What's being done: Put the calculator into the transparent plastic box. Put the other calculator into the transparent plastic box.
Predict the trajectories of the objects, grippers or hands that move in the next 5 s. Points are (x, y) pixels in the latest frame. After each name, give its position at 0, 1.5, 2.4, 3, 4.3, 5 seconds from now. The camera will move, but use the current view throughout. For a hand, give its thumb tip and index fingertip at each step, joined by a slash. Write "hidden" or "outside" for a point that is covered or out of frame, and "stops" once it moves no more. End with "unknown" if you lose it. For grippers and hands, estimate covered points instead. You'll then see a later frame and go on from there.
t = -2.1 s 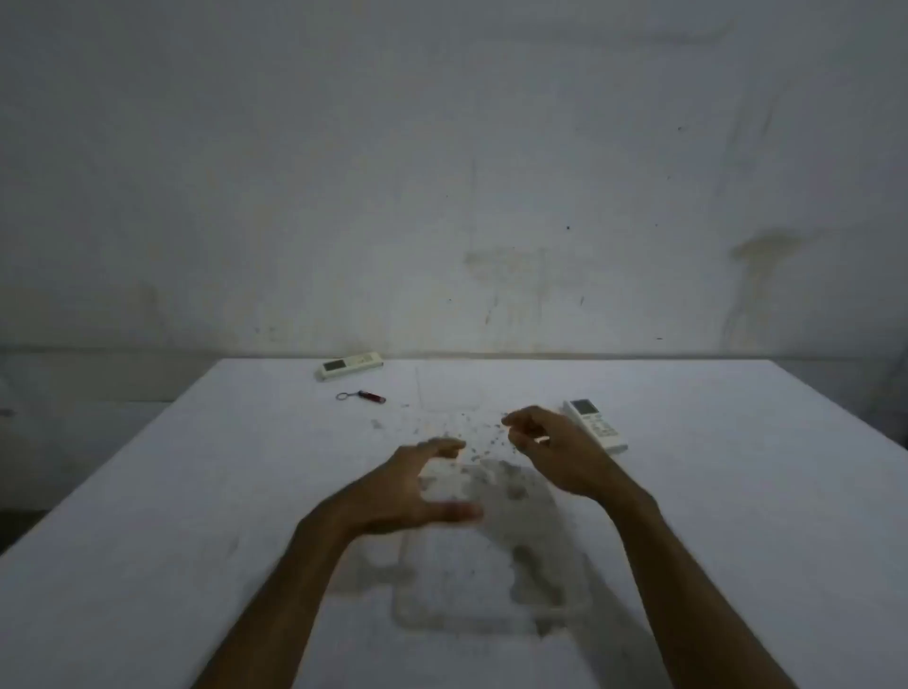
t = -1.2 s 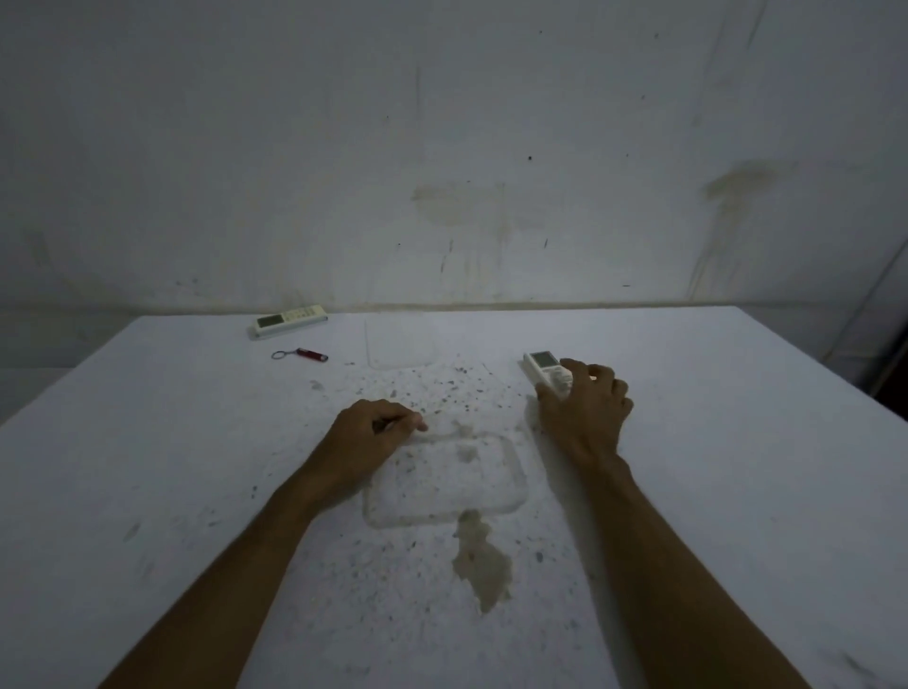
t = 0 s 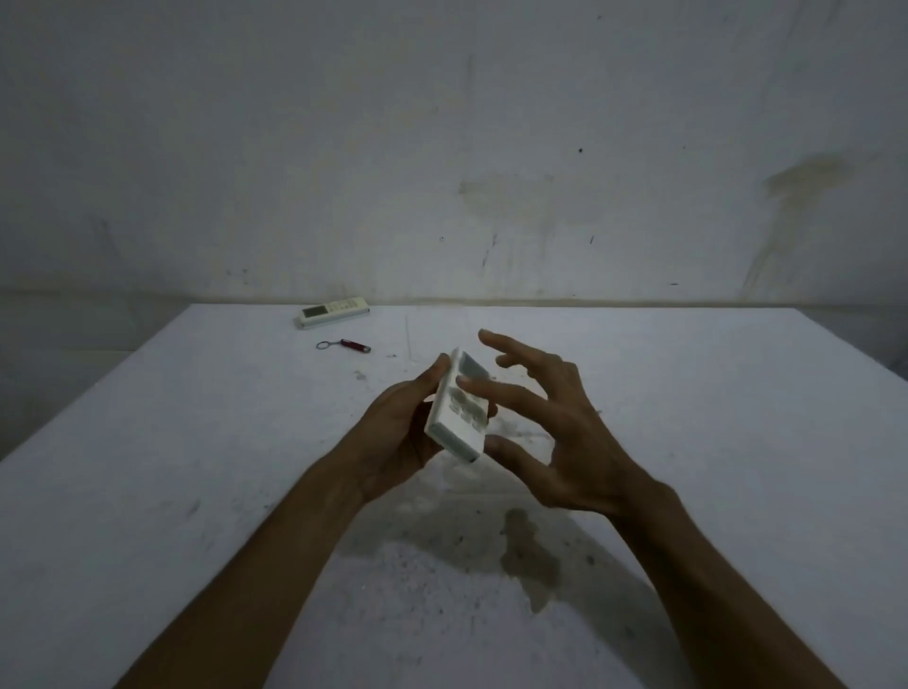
white calculator-like remote: (461, 405) (497, 471) (504, 464) stops
cream calculator-like remote: (332, 311) (332, 311) (342, 306) (405, 274) (500, 412) (506, 431)
left hand: (440, 367)/(468, 375) (468, 493)/(453, 401) (360, 316)/(342, 304) (431, 280)/(406, 265) (500, 390)/(497, 381) (511, 417)/(496, 403)
right hand: (479, 438)/(464, 374) (492, 461)/(477, 451) (469, 370)/(461, 344) (501, 331)/(489, 326) (574, 361)/(553, 352) (558, 403)/(544, 390)

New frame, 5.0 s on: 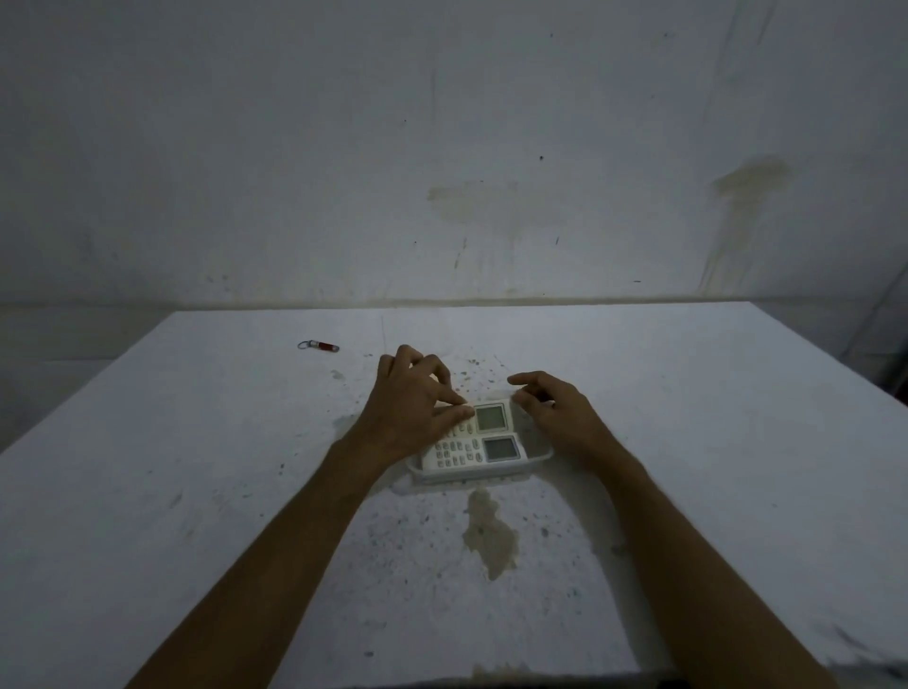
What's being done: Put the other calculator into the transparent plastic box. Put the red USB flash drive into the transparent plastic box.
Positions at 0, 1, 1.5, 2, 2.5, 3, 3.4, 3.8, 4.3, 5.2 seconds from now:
red USB flash drive with key ring: (326, 347) (326, 347) (326, 347) (326, 347) (341, 354) (410, 351) (434, 369) (457, 381) (445, 371) (443, 364)
left hand: (475, 406)/(463, 395) (515, 444)/(506, 406) (483, 429)/(480, 408) (354, 350)/(345, 329) (335, 354)/(347, 350) (396, 340)/(398, 328) (412, 371)/(407, 376) (456, 397)/(460, 378) (443, 385)/(444, 369) (427, 373)/(430, 358)
right hand: (521, 393)/(509, 381) (530, 394)/(513, 378) (521, 377)/(502, 380) (472, 363)/(476, 335) (493, 345)/(488, 342) (530, 343)/(514, 336) (448, 384)/(448, 373) (464, 372)/(462, 373) (456, 378)/(450, 360) (449, 377)/(440, 367)

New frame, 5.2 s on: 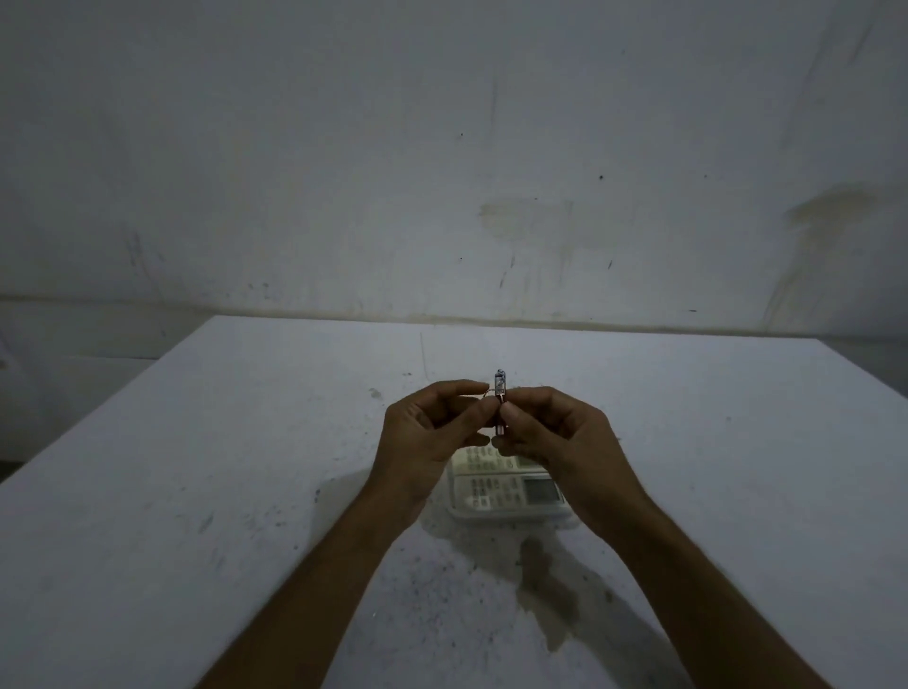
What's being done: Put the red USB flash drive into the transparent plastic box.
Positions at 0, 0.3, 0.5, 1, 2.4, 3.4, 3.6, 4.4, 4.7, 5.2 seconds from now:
red USB flash drive with key ring: (501, 396) (516, 399) (530, 390) (536, 395) (579, 489) (574, 485) (575, 487) (571, 481) (578, 486) (578, 486)
left hand: (486, 407)/(486, 388) (498, 412)/(507, 398) (502, 418)/(513, 399) (510, 425)/(516, 408) (554, 527)/(525, 447) (555, 530)/(526, 450) (555, 527)/(526, 450) (554, 520)/(525, 450) (554, 523)/(526, 449) (557, 516)/(528, 445)
right hand: (511, 412)/(499, 400) (518, 414)/(501, 383) (521, 405)/(511, 397) (539, 405)/(521, 396) (558, 464)/(558, 450) (563, 462)/(557, 452) (563, 469)/(559, 455) (559, 449)/(560, 447) (568, 445)/(565, 438) (563, 445)/(558, 443)

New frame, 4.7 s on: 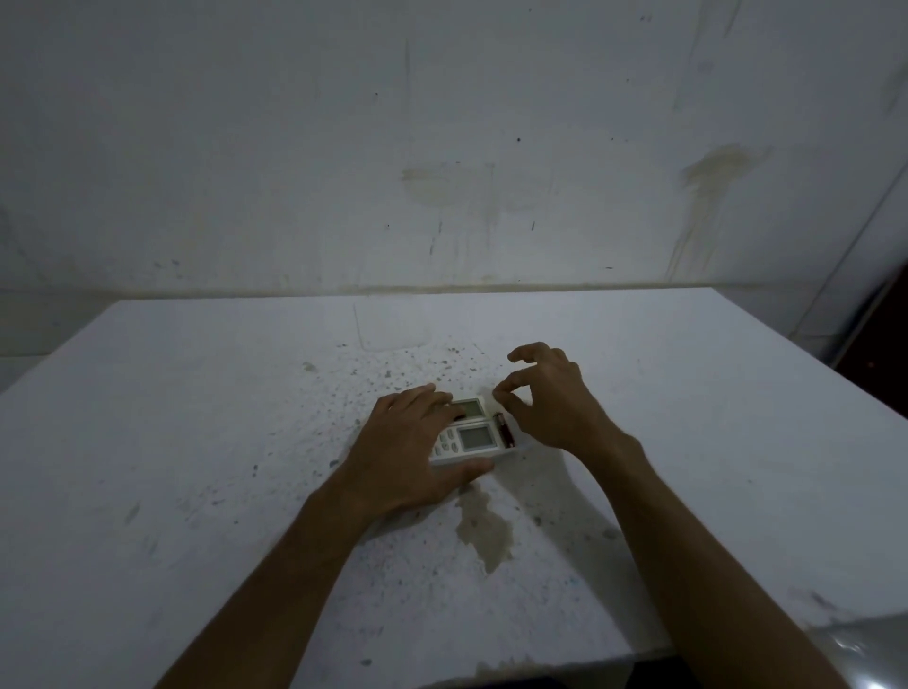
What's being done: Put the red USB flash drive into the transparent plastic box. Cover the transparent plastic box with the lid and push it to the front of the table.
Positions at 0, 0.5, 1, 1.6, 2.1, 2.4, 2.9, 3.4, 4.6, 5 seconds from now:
transparent plastic lid: (390, 322) (390, 322) (395, 317) (405, 319) (454, 336) (450, 380) (462, 420) (460, 421) (463, 415) (468, 415)
left hand: (487, 464)/(461, 403) (489, 457)/(463, 399) (409, 334)/(355, 333) (373, 326)/(374, 326) (414, 326)/(395, 322) (376, 365)/(385, 355) (406, 399)/(398, 374) (403, 406)/(388, 369) (496, 439)/(463, 378) (496, 440)/(468, 378)
right hand: (499, 395)/(497, 390) (494, 396)/(490, 395) (497, 359)/(502, 343) (499, 338)/(498, 339) (488, 336)/(476, 318) (499, 347)/(496, 323) (498, 362)/(494, 359) (499, 376)/(496, 356) (506, 375)/(503, 384) (502, 375)/(505, 394)

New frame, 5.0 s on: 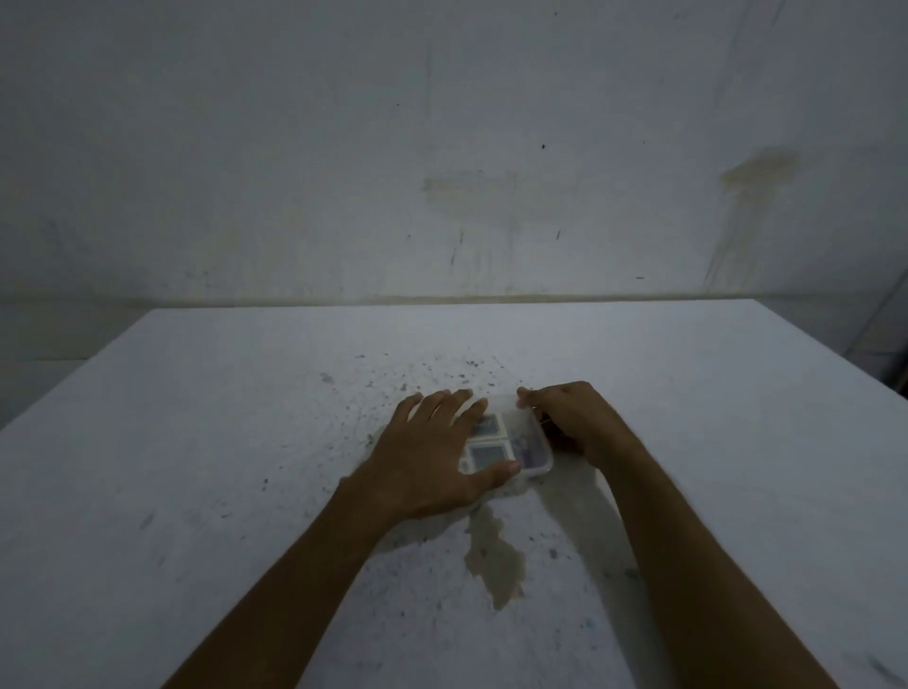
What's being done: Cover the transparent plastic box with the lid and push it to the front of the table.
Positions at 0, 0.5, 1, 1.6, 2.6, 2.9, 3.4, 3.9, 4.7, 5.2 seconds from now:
transparent plastic box: (480, 443) (480, 443) (480, 443) (480, 443) (480, 443) (480, 443) (478, 457) (527, 413) (457, 310) (453, 305)
white calculator-like remote: (472, 457) (472, 457) (472, 457) (472, 457) (472, 457) (472, 457) (467, 474) (520, 427) (454, 317) (449, 310)
cream calculator-like remote: (474, 426) (474, 426) (474, 426) (474, 426) (474, 426) (474, 426) (463, 441) (507, 393) (452, 302) (446, 295)
transparent plastic lid: (481, 435) (482, 439) (483, 438) (483, 438) (482, 440) (480, 437) (478, 445) (526, 404) (460, 307) (457, 302)
left hand: (509, 463)/(483, 395) (510, 465)/(483, 395) (511, 464)/(483, 394) (510, 466)/(475, 392) (490, 445)/(440, 385) (495, 454)/(440, 393) (478, 510)/(445, 397) (522, 476)/(492, 357) (393, 357)/(368, 331) (392, 360)/(368, 334)
right hand: (519, 392)/(523, 412) (541, 431)/(531, 424) (529, 451)/(534, 442) (540, 417)/(537, 412) (525, 391)/(524, 407) (519, 393)/(521, 407) (521, 406)/(520, 411) (576, 400)/(579, 396) (491, 309)/(517, 327) (457, 322)/(477, 311)

